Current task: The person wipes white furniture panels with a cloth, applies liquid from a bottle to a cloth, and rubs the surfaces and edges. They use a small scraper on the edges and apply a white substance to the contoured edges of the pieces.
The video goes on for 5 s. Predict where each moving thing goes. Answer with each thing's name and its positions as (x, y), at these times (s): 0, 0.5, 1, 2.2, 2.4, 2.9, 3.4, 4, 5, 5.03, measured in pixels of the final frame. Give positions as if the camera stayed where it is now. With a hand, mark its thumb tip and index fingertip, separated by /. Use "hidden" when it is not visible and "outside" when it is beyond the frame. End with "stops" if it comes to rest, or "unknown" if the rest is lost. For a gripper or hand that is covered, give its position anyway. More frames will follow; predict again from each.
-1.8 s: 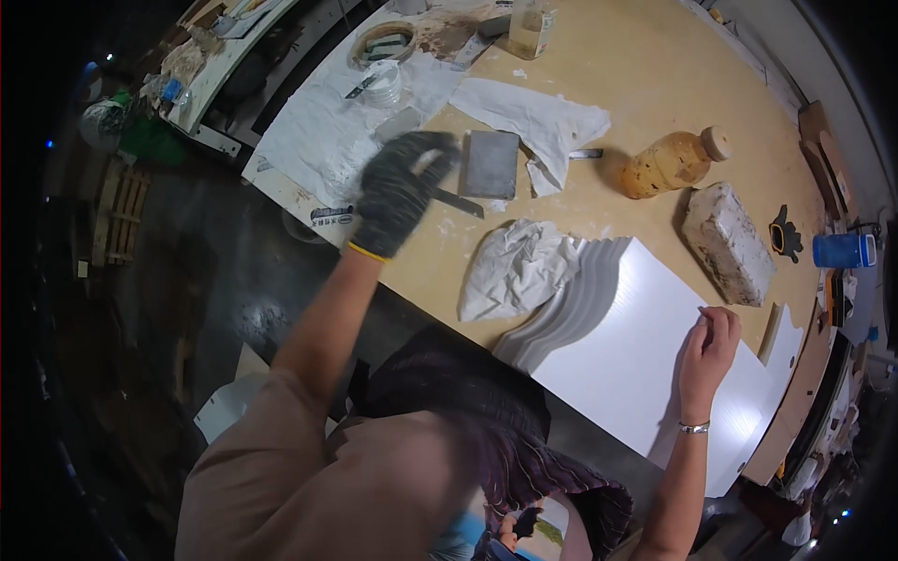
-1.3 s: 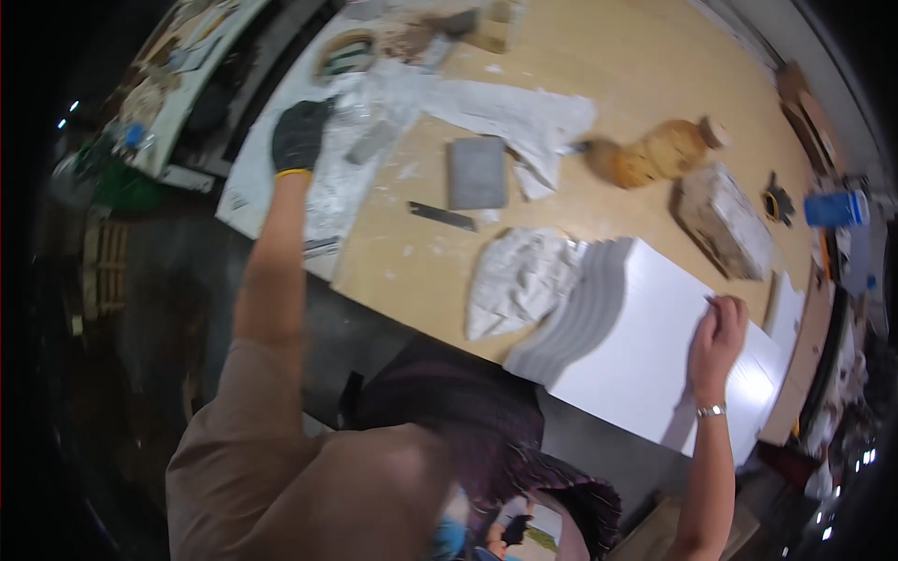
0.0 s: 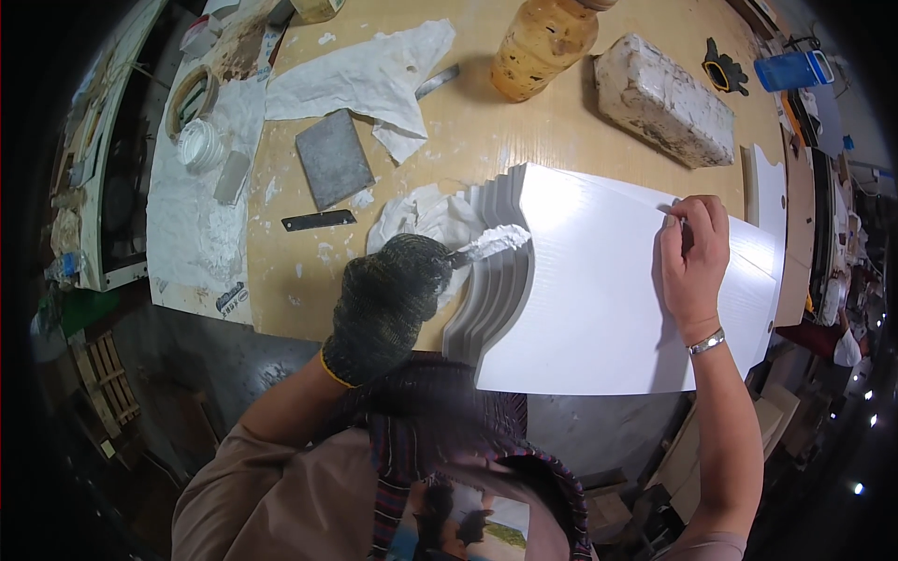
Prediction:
crumpled white cloth: (421, 222) (421, 222) (421, 222) (421, 222) (421, 222) (421, 222) (421, 222) (421, 222) (415, 166) (410, 172)
small scraper blade with white putty: (485, 245) (483, 243) (485, 237) (502, 267) (507, 262) (501, 253) (173, 159) (153, 183) stops
left hand: (427, 286)/(446, 258) (426, 286)/(441, 257) (427, 279)/(433, 244) (429, 244)/(447, 221) (431, 243)/(451, 217) (417, 230)/(434, 224) (165, 168)/(159, 152) (348, 236)/(341, 189) (426, 165)/(411, 147) (411, 158)/(392, 142)
right hand: (675, 221)/(679, 216) (676, 218)/(679, 215) (675, 218)/(678, 215) (672, 219)/(675, 213) (671, 220)/(674, 214) (671, 215)/(673, 211) (675, 217)/(677, 211) (678, 219)/(681, 215) (659, 209)/(666, 216) (658, 210)/(665, 217)

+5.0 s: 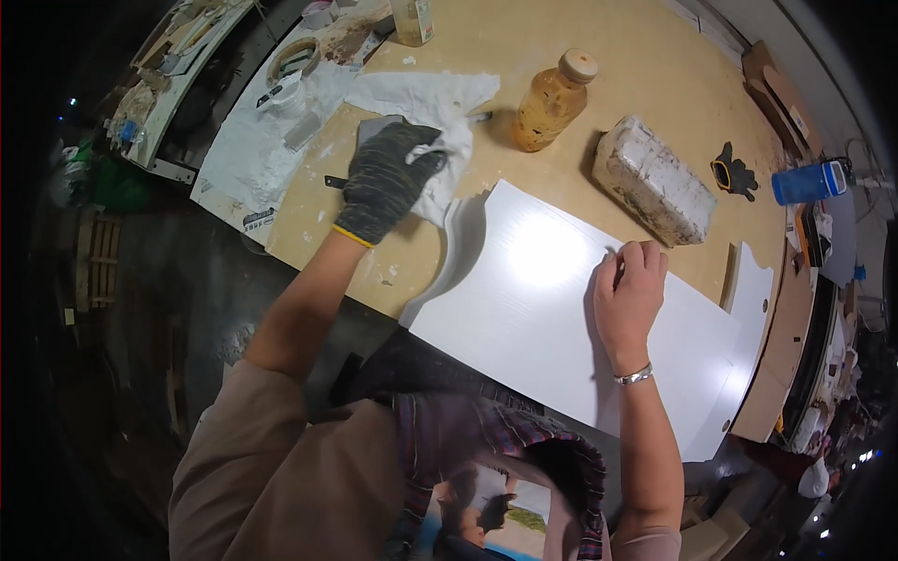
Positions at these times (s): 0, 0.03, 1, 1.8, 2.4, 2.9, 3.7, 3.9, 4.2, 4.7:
crumpled white cloth: (442, 171) (438, 175) (383, 201) (786, 206) (701, 426) (555, 267) (695, 296) (570, 179) (573, 178) (534, 162)
white furniture panel with curved end and two holes: (575, 311) (575, 311) (593, 339) (720, 285) (762, 265) (793, 388) (628, 381) (606, 369) (583, 356) (579, 355)
left hand: (447, 166)/(442, 153) (439, 159)/(432, 145) (384, 202)/(389, 189) (705, 294)/(733, 242) (670, 423)/(700, 421) (536, 274)/(566, 270) (694, 292)/(716, 251) (622, 178)/(634, 141) (643, 204)/(660, 177) (594, 97)/(598, 89)
right hand: (617, 256)/(622, 263) (616, 256)/(621, 264) (603, 411)/(603, 381) (826, 299)/(801, 294) (842, 341)/(833, 316) (798, 467)/(794, 449) (703, 437)/(688, 443) (694, 425)/(678, 427) (680, 400)/(666, 408) (673, 406)/(660, 418)

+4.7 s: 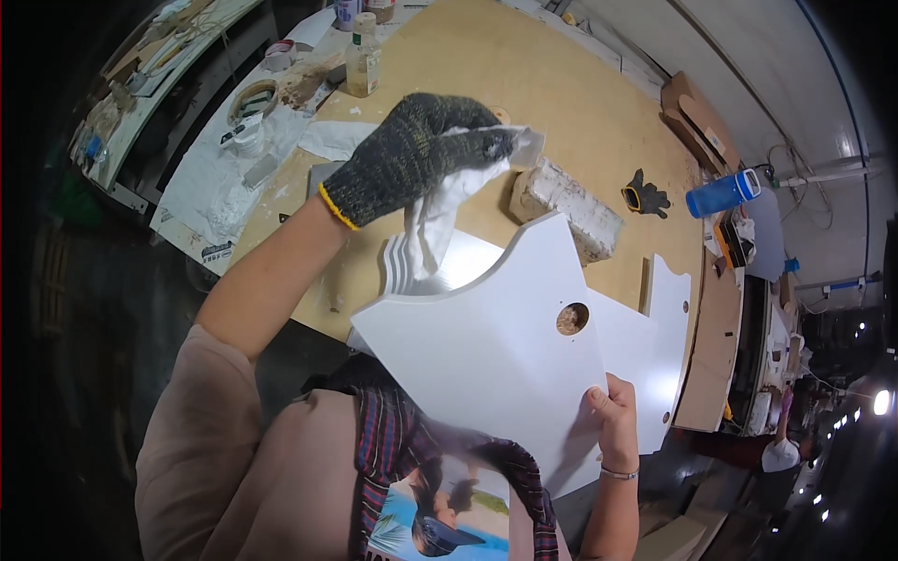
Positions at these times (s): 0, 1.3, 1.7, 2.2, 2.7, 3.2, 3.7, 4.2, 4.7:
crumpled white cloth: (449, 199) hidden (343, 213) (331, 186) stops
small scraper blade with white putty: (237, 132) (237, 132) (237, 132) (237, 132) (237, 130) (279, 184) (314, 237) (317, 234) (317, 230)
white furniture panel with curved end and two holes: (502, 358) (569, 385) (525, 357) (496, 356) (497, 352) (503, 350) (508, 353) stops
left hand: (491, 146)/(496, 139) (480, 279)/(474, 245) (334, 248)/(341, 236) (237, 171)/(237, 166) (227, 135)/(225, 137) (282, 182)/(297, 177) (313, 219)/(325, 216) (321, 214)/(332, 213) (322, 208)/(334, 206)
right hand: (591, 384)/(585, 400) (628, 404)/(630, 424) (595, 374)/(605, 396) (574, 353)/(584, 376) (579, 363)/(581, 364) (579, 363)/(586, 383) (584, 368)/(575, 373) stops

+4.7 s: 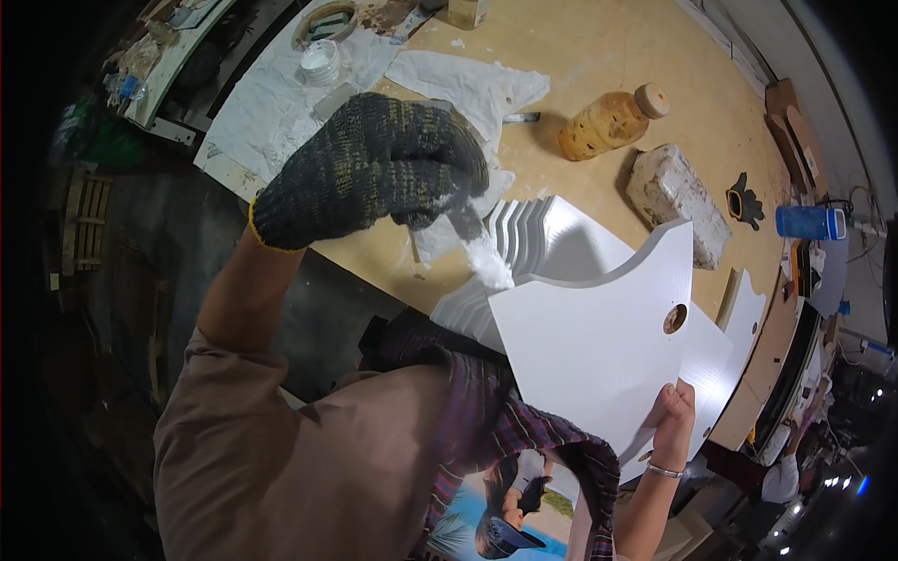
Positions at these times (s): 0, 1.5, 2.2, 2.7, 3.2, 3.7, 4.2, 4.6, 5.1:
small scraper blade with white putty: (480, 250) (427, 110) (525, 258) (535, 253) (546, 257) (537, 251) (519, 260) (530, 245) (513, 255)
left hand: (454, 184)/(467, 180) (352, 106)/(376, 114) (448, 256)/(466, 235) (464, 239)/(489, 217) (473, 231)/(492, 217) (476, 223)/(487, 216) (457, 240)/(468, 226) (460, 230)/(476, 215) (440, 234)/(455, 222)
right hand: (666, 384)/(659, 386) (675, 390)/(666, 385) (667, 391)/(656, 393) (671, 384)/(665, 406) (670, 385)/(662, 405) (668, 390)/(655, 388) (665, 387)/(657, 391) stops

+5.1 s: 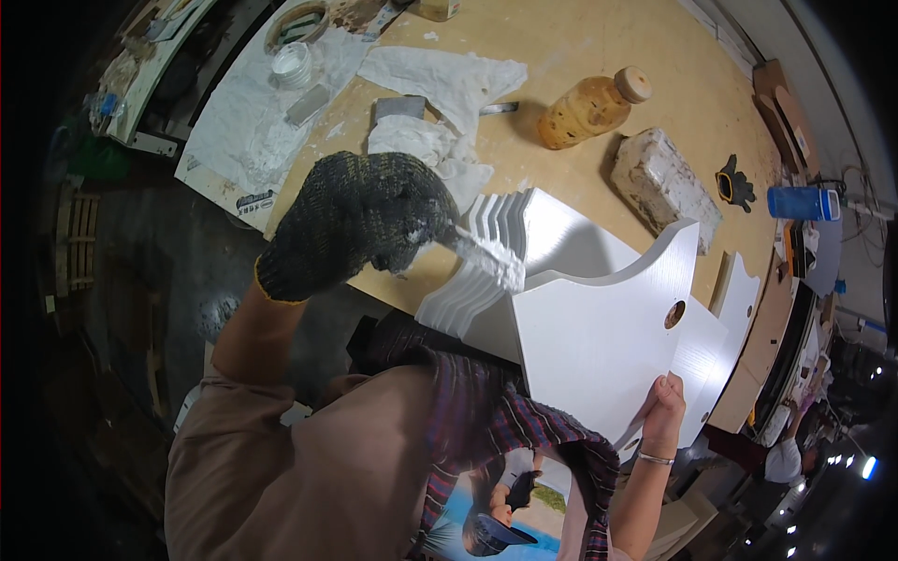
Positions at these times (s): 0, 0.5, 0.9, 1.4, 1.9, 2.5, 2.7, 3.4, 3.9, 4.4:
small scraper blade with white putty: (487, 257) (493, 263) (499, 254) (502, 243) (482, 246) (458, 245) (469, 252) (479, 251) (497, 244) (509, 238)
white furniture panel with curved end and two holes: (609, 348) (615, 349) (608, 348) (600, 344) (596, 344) (596, 346) (596, 346) (593, 345) (590, 345) hidden
left hand: (415, 236)/(429, 222) (413, 248)/(426, 230) (432, 209)/(443, 212) (445, 223)/(458, 213) (421, 217)/(431, 203) (419, 207)/(435, 196) (439, 202)/(456, 195) (455, 208)/(480, 200) (472, 204)/(496, 197) (499, 197)/(513, 192)

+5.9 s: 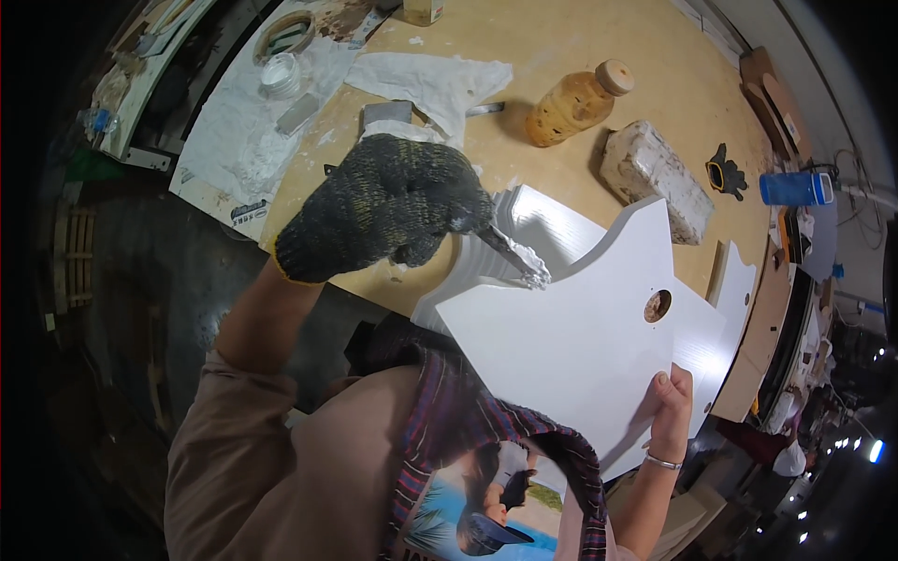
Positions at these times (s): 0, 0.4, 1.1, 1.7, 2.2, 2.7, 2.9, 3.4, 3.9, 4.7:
small scraper blade with white putty: (515, 255) (524, 215) (570, 189) (574, 185) (555, 181) (258, 68) (270, 74) stops
white furniture panel with curved end and two holes: (570, 344) (566, 346) (562, 349) (559, 348) (555, 344) (579, 344) (594, 341) (618, 304) (661, 344) (711, 395)
left hand: (446, 221)/(466, 201) (447, 206)/(483, 177) (476, 205)/(503, 174) (485, 192)/(501, 172) (469, 181)/(494, 158) (263, 74)/(265, 72) (267, 71)/(255, 76) (813, 154)/(816, 141) (756, 435)/(770, 405) (696, 354)/(704, 312)
right hand: (660, 370)/(650, 387) (659, 372)/(649, 385) (662, 384)/(657, 400) (662, 380)/(653, 396) (658, 375)/(648, 388) (657, 369)/(659, 356) (660, 371)/(663, 353) (666, 363)/(671, 349) (653, 387)/(658, 371) (741, 421)/(732, 430)

